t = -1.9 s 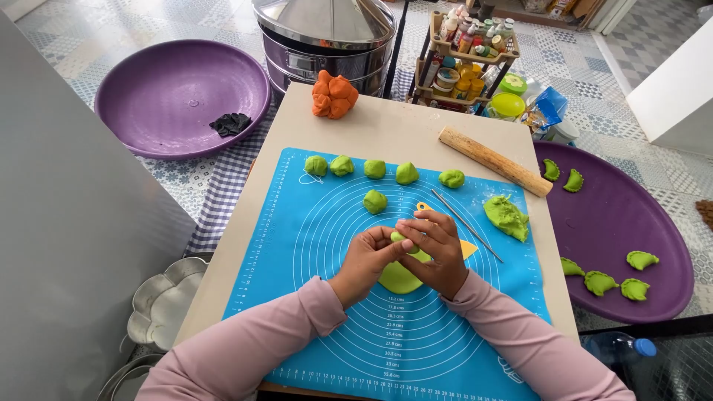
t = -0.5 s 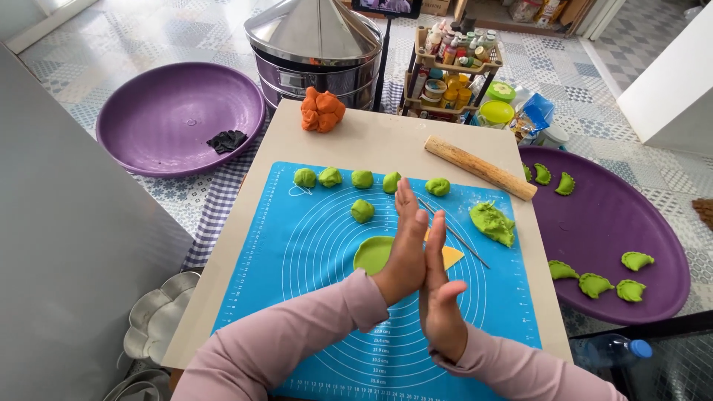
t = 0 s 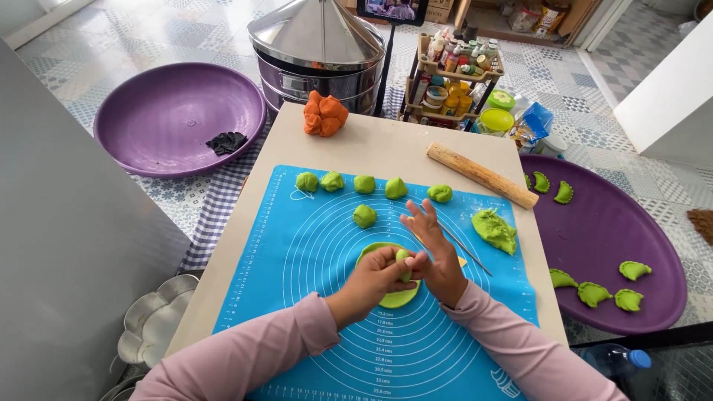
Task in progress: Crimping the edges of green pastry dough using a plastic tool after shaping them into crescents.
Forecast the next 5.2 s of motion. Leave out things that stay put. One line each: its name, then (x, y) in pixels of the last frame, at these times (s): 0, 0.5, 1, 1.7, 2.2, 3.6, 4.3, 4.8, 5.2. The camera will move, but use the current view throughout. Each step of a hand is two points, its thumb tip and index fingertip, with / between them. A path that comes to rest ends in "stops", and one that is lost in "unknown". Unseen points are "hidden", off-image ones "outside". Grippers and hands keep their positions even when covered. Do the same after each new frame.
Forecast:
blue silicone baking mat: (385, 284) (385, 284) (384, 284) (383, 283) (382, 266) (383, 260) stops
small green dough filling piece: (403, 262) (387, 260) (272, 171) (277, 169) (277, 158) (379, 255) (405, 250) (396, 243) (381, 239)
left hand: (412, 260)/(416, 256) (399, 260)/(400, 254) (278, 172)/(280, 162) (280, 169)/(281, 169) (280, 159)/(280, 156) (385, 249)/(394, 250) (405, 225)/(403, 195) (376, 206)/(385, 198) (377, 215)/(394, 218)
right hand: (413, 258)/(406, 213) (376, 293)/(380, 245) (499, 187)/(498, 188) (488, 195)/(491, 201) (489, 183)/(494, 185) (378, 271)/(381, 243) (444, 228)/(423, 178) (431, 210)/(420, 177) (389, 209)/(392, 175)

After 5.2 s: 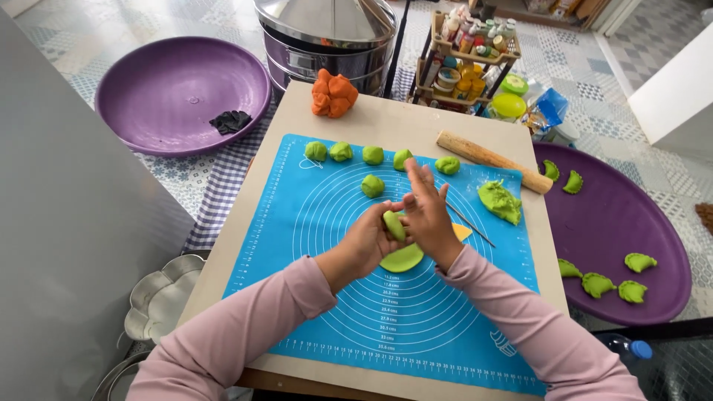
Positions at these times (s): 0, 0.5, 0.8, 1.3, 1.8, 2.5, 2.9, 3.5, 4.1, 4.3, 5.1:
flat green dough wrapper: (400, 255) (400, 255) (400, 255) (408, 241) (408, 238) (400, 224) (394, 228) (382, 227) (385, 226) (390, 223) (396, 223)
left hand: (389, 200)/(406, 204) (397, 224)/(398, 220) (384, 246)/(388, 234) (391, 248)/(397, 238) (404, 268)/(406, 243) (399, 241)/(398, 234) (385, 230)/(383, 225) (371, 226)/(368, 224) (370, 225)/(370, 218) (369, 229)/(369, 223) (399, 241)/(391, 202)
right hand: (404, 194)/(407, 160) (409, 232)/(404, 219) (406, 240)/(402, 228) (409, 237)/(407, 229) (412, 261)/(406, 255) (401, 237)/(401, 228) (399, 222)/(399, 224) (387, 216)/(387, 216) (387, 211)/(385, 205) (401, 203)/(398, 205) (410, 237)/(400, 206)

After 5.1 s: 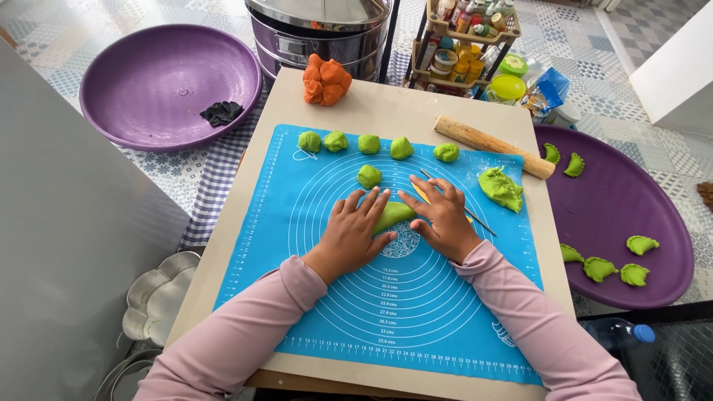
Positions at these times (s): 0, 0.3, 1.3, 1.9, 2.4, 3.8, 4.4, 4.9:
flat green dough wrapper: (393, 215) (395, 214) (390, 215) (377, 204) (385, 241) (390, 276) (404, 276) (408, 281)
yellow plastic scraper: (424, 195) (424, 195) (424, 195) (424, 195) (424, 195) (423, 213) stops
left hand: (397, 232)/(389, 192) (404, 247)/(385, 195) (401, 259)/(366, 217) (354, 186)/(356, 173) (345, 182)/(352, 170) (416, 367)/(435, 344) (415, 313)/(416, 278) (416, 309)/(414, 270)
right hand: (409, 228)/(398, 196) (403, 234)/(402, 202) (401, 232)/(397, 200) (380, 200)/(371, 194) (385, 241)/(381, 231) (441, 224)/(428, 201) (430, 226)/(429, 202) (432, 221)/(427, 210)

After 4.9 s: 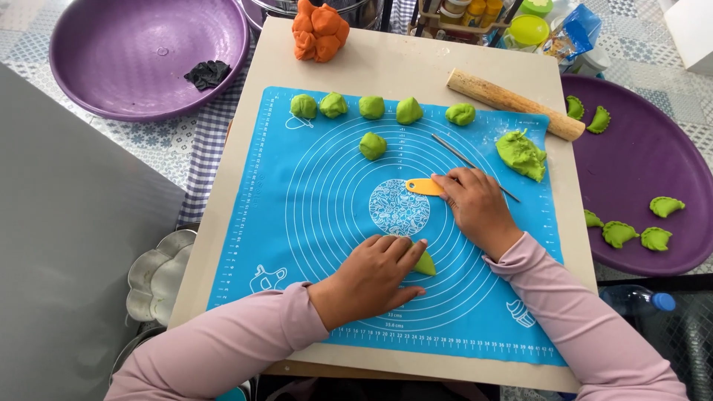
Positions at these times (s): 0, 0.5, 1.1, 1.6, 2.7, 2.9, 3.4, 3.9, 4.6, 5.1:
flat green dough wrapper: (417, 258) (413, 259) (417, 259) (420, 259) (407, 249) (406, 246) (412, 259) (412, 259) (408, 256) (407, 254)
yellow plastic scraper: (429, 187) (428, 187) (431, 189) (437, 189) (488, 217) (483, 221) (484, 218) (483, 218) (485, 225) (462, 256)
left hand: (426, 289)/(423, 246) (428, 287)/(424, 229) (430, 291)/(427, 233) (430, 293)/(430, 245) (429, 310)/(433, 267) (428, 314)/(432, 268) (428, 296)/(429, 222) (432, 290)/(425, 208) (410, 257)/(417, 198) (388, 239)/(401, 189)
right hand: (442, 191)/(436, 179) (442, 191)/(437, 178) (442, 190)/(437, 178) (447, 190)/(442, 168) (493, 202)/(508, 178) (489, 202)/(500, 178) (490, 199)/(501, 172) (490, 199)/(498, 172) (481, 208)/(507, 178) (443, 254)/(477, 233)

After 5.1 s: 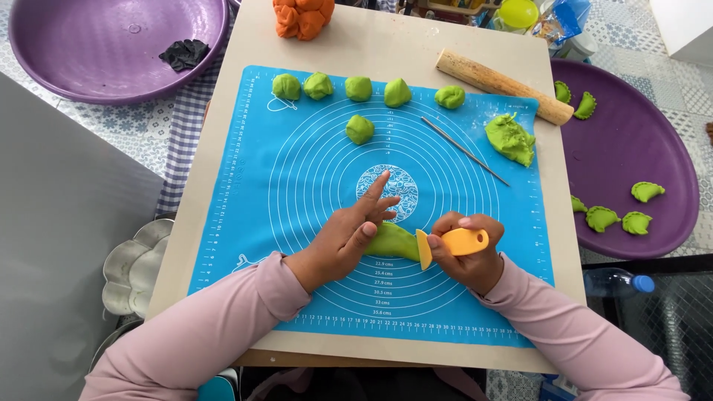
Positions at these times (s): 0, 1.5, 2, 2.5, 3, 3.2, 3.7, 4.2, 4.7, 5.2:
yellow plastic scraper: (450, 243) (447, 234) (430, 232) (420, 229) (426, 223) (434, 218) (433, 214) (433, 218) (428, 216) (415, 223)
right hand: (430, 242)/(464, 219) (428, 225)/(442, 214) (412, 225)/(420, 219) (402, 226)/(408, 222) (406, 222)/(414, 216) (413, 219)/(416, 208) (426, 221)/(425, 192) (429, 221)/(426, 204) (422, 217)/(421, 200) (412, 227)/(410, 215)

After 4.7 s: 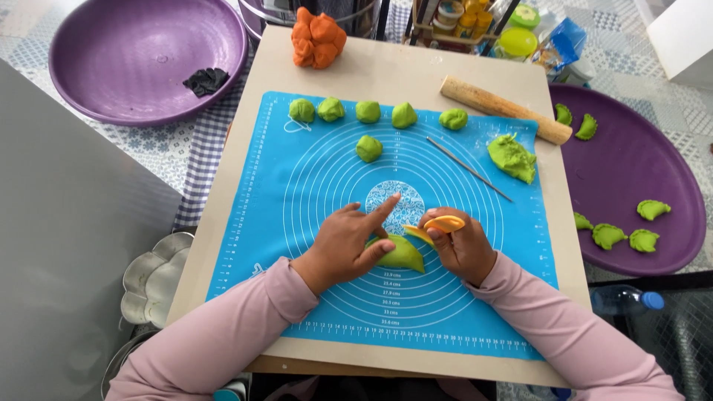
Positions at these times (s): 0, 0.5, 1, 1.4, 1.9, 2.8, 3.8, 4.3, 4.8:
flat green dough wrapper: (400, 254) (396, 252) (394, 254) (396, 254) (397, 255) (395, 255) (389, 255) stops
yellow plastic scraper: (435, 227) (422, 234) (413, 235) (418, 227) (418, 239) (429, 209) (408, 226) (404, 225) (399, 229)
left hand: (395, 242)/(399, 198) (382, 226)/(389, 194) (381, 222)/(389, 191) (382, 224)/(390, 194) (392, 237)/(393, 230) (387, 235)/(386, 228) (386, 228)/(383, 226) stops
right hand: (429, 228)/(428, 212) (420, 238)/(418, 226) (409, 239)/(406, 233) (412, 229)/(414, 224) (413, 241)/(412, 233) (438, 210)/(443, 191) (404, 226)/(406, 223) (398, 224)/(400, 224) (392, 228)/(395, 227)

